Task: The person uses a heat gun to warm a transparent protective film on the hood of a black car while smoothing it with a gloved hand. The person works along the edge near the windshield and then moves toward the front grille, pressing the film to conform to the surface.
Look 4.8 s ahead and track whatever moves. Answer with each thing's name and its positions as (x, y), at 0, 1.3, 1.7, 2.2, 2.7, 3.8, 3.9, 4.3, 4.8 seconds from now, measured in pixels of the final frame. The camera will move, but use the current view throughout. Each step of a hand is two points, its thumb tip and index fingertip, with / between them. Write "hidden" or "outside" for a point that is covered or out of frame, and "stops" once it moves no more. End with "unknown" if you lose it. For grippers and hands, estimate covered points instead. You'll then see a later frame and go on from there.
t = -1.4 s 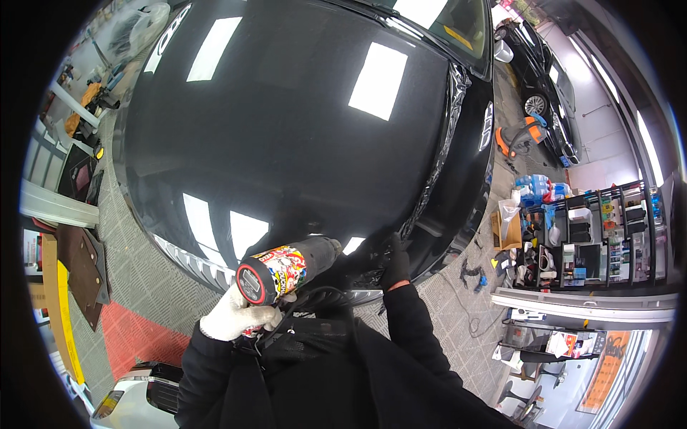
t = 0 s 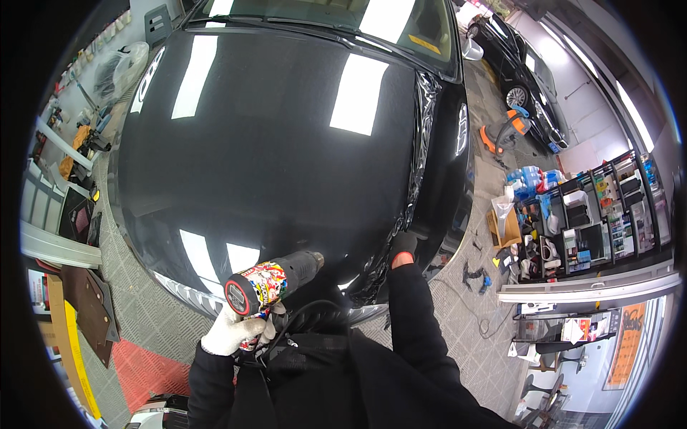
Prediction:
heat gun with colorful stickers: (266, 284) (271, 269) (270, 271) (269, 269) (266, 268) (269, 270) (268, 268) (273, 262) (280, 255)
left hand: (264, 329)/(274, 305) (268, 309)/(275, 284) (267, 309)/(275, 285) (265, 312)/(275, 286) (264, 310)/(272, 283) (266, 310)/(273, 283) (265, 310)/(273, 284) (270, 304)/(277, 279) (278, 295)/(288, 273)
right hand: (394, 240)/(395, 242) (396, 226)/(388, 233) (396, 226)/(387, 231) (394, 227)/(386, 233) (394, 228)/(385, 234) (404, 225)/(406, 225) (403, 216)/(413, 217) (408, 216)/(409, 217) (402, 198)/(400, 206)

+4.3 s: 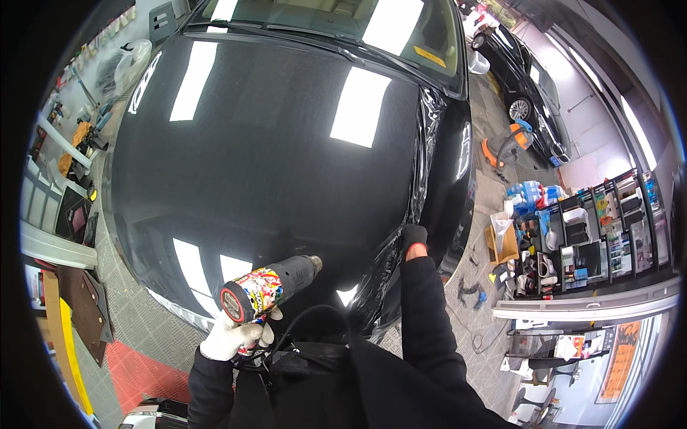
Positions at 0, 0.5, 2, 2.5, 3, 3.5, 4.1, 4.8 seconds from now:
heat gun with colorful stickers: (264, 290) (272, 283) (275, 278) (273, 279) (271, 279) (272, 278) (274, 280) (276, 269)
left hand: (260, 332)/(268, 305) (268, 324)/(279, 300) (274, 318)/(282, 289) (271, 319)/(281, 292) (269, 319)/(279, 289) (268, 320)/(277, 287) (273, 322)/(283, 294) (276, 312)/(283, 286)
right hand: (404, 235)/(405, 236) (399, 217)/(397, 226) (403, 215)/(399, 221) (402, 212)/(400, 223) (404, 211)/(400, 221) (409, 211)/(397, 215) (409, 199)/(410, 200) (404, 189)/(399, 194)

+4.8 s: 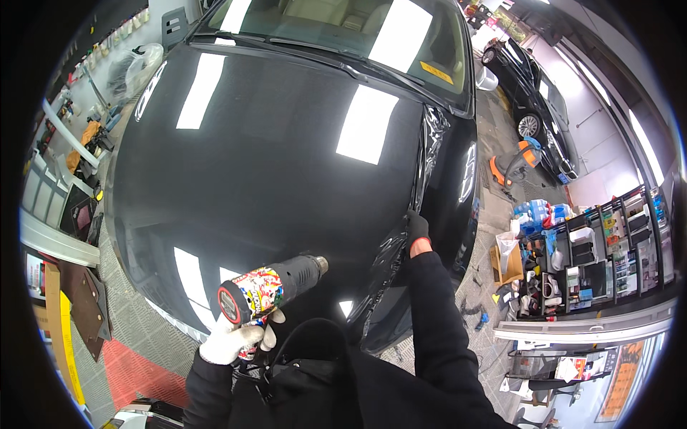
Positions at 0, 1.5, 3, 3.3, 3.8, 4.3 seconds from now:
heat gun with colorful stickers: (265, 291) (294, 243) (296, 251) (290, 250) stops
left hand: (261, 333)/(271, 307) (288, 285)/(299, 260) (290, 293)/(297, 262) (284, 288)/(291, 261) (288, 286)/(296, 261) (288, 286)/(299, 266)
right hand: (406, 209)/(401, 214) (413, 220)/(402, 228) (416, 212)/(410, 216) (419, 212)/(407, 214) (416, 210)/(414, 206) (410, 190)/(414, 200)

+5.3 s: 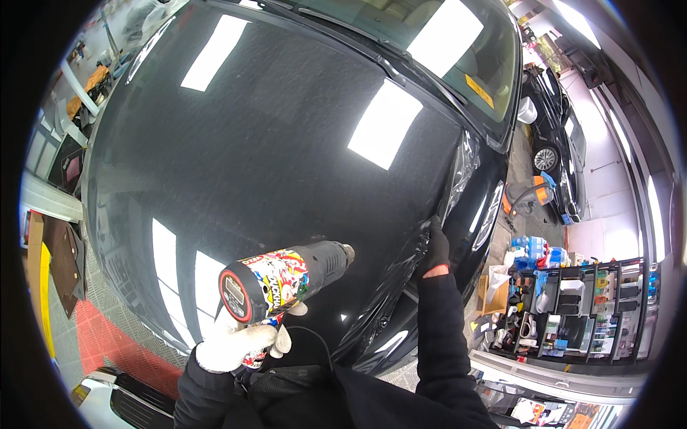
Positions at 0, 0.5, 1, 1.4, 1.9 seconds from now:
right hand: (435, 216)/(421, 224) (439, 213)/(429, 231) (439, 216)/(425, 223) (436, 215)/(424, 217) (438, 217)/(436, 211)

